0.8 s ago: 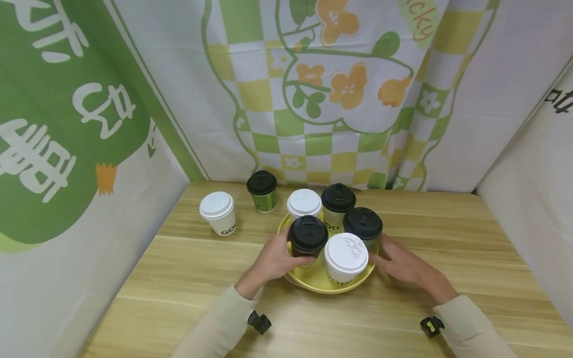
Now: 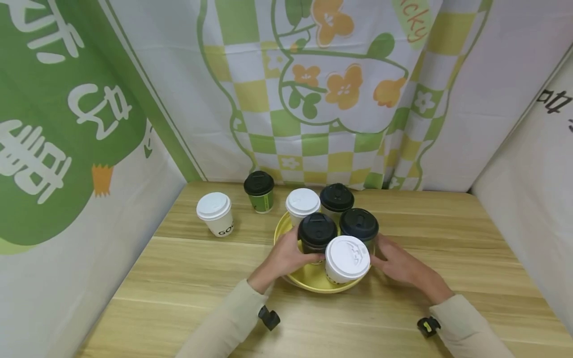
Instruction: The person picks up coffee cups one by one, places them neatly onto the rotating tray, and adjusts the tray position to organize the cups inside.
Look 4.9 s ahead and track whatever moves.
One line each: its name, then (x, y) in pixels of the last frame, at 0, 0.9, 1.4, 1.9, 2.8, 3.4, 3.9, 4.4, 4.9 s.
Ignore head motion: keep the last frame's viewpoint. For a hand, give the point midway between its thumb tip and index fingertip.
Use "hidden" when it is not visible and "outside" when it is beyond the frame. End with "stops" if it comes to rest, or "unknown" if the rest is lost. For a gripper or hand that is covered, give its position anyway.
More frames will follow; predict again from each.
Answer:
white cup with marked white lid: (346, 261) (346, 261) (344, 263) (331, 264) stops
green cup with black lid: (359, 230) (359, 230) (360, 234) (357, 242) stops
pale cup with black lid: (336, 204) (336, 204) (341, 204) (348, 207) stops
white cup with white lid: (303, 207) (303, 207) (306, 205) (313, 203) stops
left hand: (312, 238) (308, 239) (262, 228) (253, 208) (252, 195) (257, 193) (263, 192) (265, 196) (267, 206)

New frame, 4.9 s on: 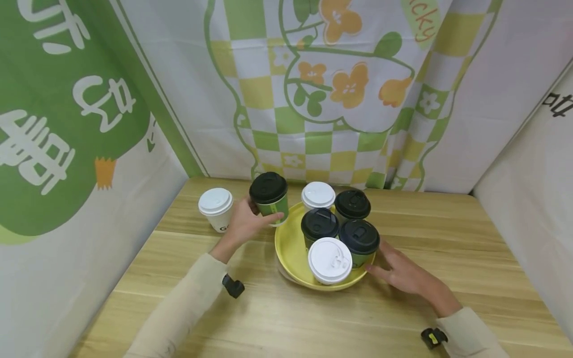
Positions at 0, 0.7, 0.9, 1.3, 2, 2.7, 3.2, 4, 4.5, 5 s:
green cup with black lid: (269, 197) (285, 203) (286, 205) (288, 206) (290, 212) (290, 213) (292, 211) (296, 207) stops
white cup with marked white lid: (329, 262) (329, 262) (329, 262) (329, 262) (329, 262) (329, 262) (322, 260) (313, 258) stops
green cup with black lid: (359, 243) (359, 243) (359, 243) (359, 243) (359, 243) (359, 243) (356, 246) (351, 251) stops
white cup with white lid: (318, 199) (318, 199) (318, 199) (318, 199) (318, 199) (318, 199) (323, 198) (329, 199) stops
left hand: (270, 203) (282, 209) (284, 211) (285, 212) (287, 217) (289, 219) (258, 230) (200, 219) (212, 210) (215, 208)

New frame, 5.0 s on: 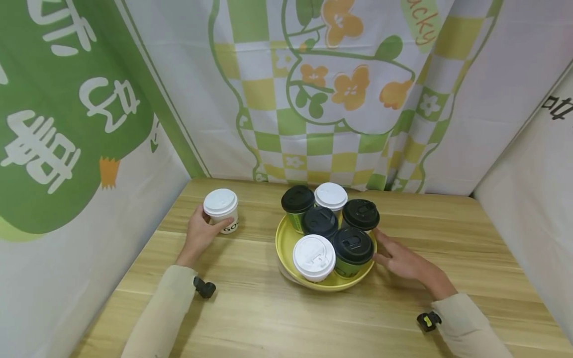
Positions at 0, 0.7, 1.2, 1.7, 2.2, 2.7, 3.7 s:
white cup with white lid: (222, 211) (234, 215) (251, 216) (268, 219) (277, 221) (282, 223) (286, 232)
left hand: (217, 208) (230, 213) (245, 215) (262, 219) (271, 221) (276, 223) (281, 231)

